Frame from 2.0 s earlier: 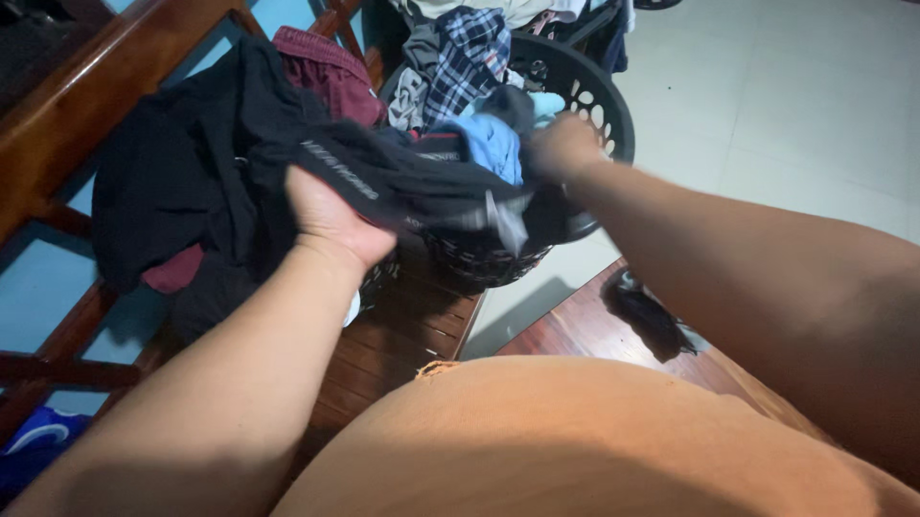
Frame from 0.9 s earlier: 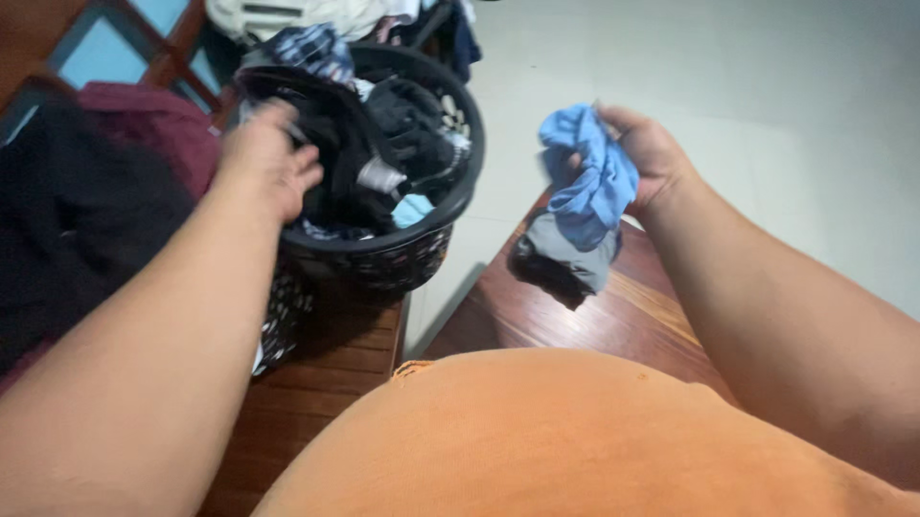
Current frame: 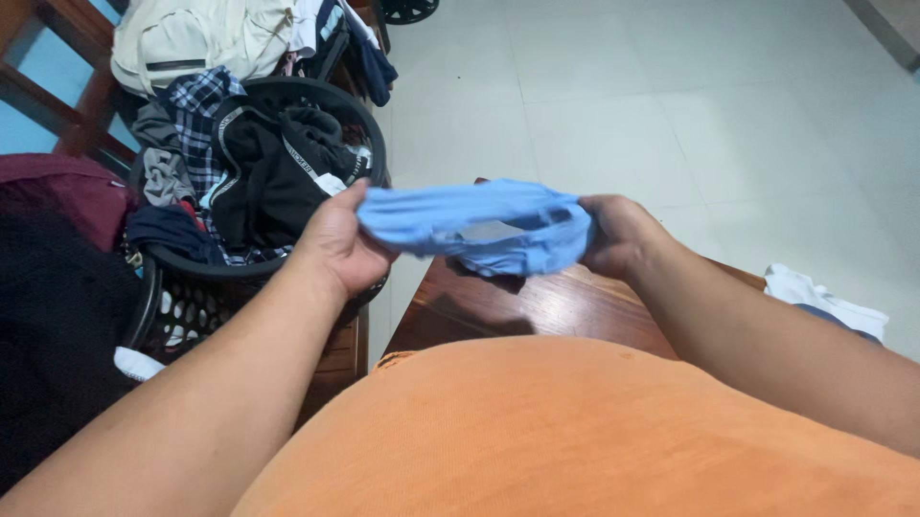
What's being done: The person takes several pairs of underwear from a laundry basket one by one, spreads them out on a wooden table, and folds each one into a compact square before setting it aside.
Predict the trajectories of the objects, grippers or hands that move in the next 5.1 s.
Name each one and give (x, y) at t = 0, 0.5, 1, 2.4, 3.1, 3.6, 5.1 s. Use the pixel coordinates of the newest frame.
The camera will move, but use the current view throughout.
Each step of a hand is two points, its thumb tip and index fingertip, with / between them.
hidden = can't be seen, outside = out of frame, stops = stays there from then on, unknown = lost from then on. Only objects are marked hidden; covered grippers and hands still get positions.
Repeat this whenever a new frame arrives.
light blue briefs: (477, 225) (459, 291) (509, 235) (510, 281) (546, 268) (515, 345) (522, 355)
left hand: (370, 185)/(399, 190) (520, 217)/(515, 219) (445, 206)/(433, 213) (397, 240)/(398, 238) (451, 249)/(459, 239) (441, 357)/(441, 337) (493, 343)/(487, 339)
right hand: (575, 196)/(546, 203) (523, 251)/(497, 215) (582, 193)/(579, 224) (615, 268)/(624, 269) (650, 278)/(653, 274) (588, 385)/(597, 376) (555, 387)/(575, 395)

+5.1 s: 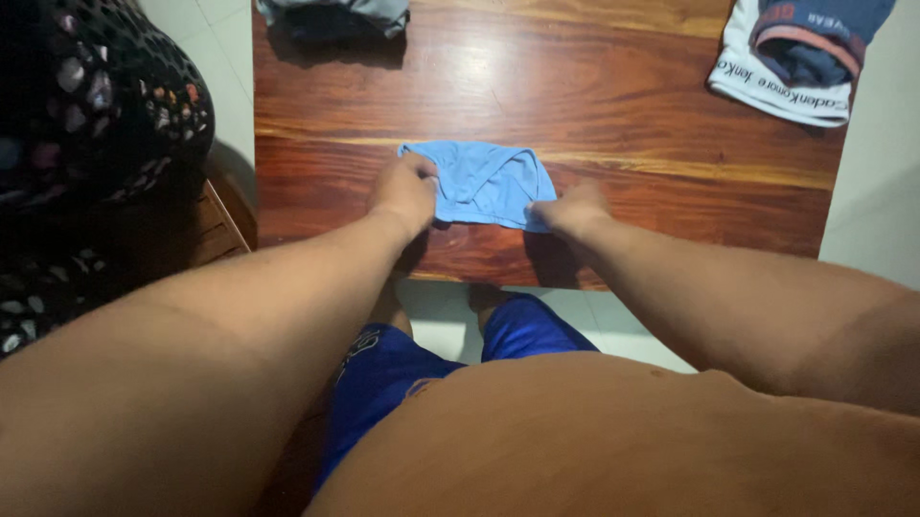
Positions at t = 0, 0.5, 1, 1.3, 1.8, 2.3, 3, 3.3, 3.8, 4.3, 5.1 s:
light blue briefs: (482, 182) (480, 168) (474, 174) (448, 143) (378, 45) outside stops
black briefs with lettered waistband: outside outside outside outside outside outside outside outside outside (63, 245) (347, 292)
left hand: (438, 180)/(429, 175) (474, 177)/(467, 173) (418, 125)/(450, 154) (393, 79)/(417, 95) (293, 60)/(315, 86) (233, 79)/(259, 109) outside outside outside unknown
right hand: (530, 210)/(556, 212) (502, 179)/(511, 152) (499, 162)/(486, 142) (487, 145)/(455, 125) outside/(384, 16) outside outside outside outside outside outside/(424, 493)

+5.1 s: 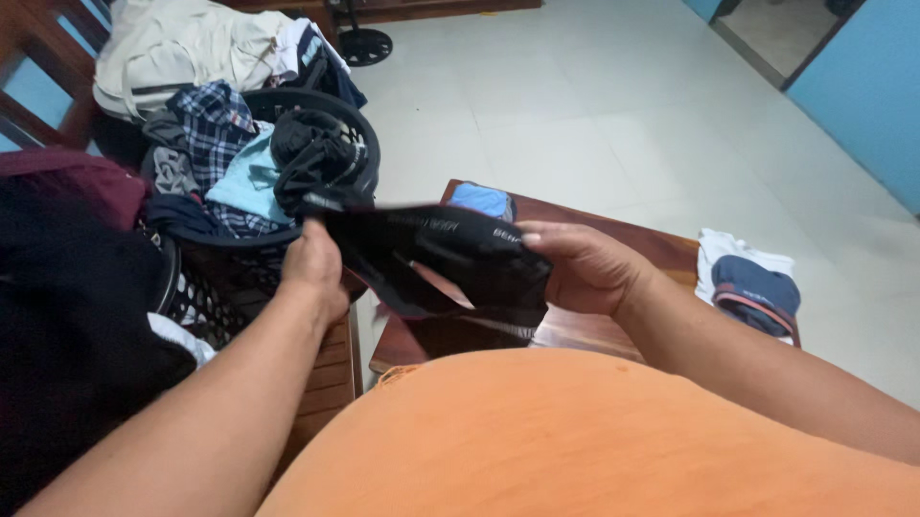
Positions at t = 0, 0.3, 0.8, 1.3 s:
black briefs with lettered waistband: (446, 270) (488, 230) (505, 236) (525, 219)
left hand: (322, 213)/(357, 213) (432, 149)/(499, 201) (423, 208)/(462, 214) (409, 187)/(442, 209)
right hand: (527, 232)/(490, 239) (511, 276)/(504, 296) (551, 220)/(515, 214) (615, 176)/(564, 169)

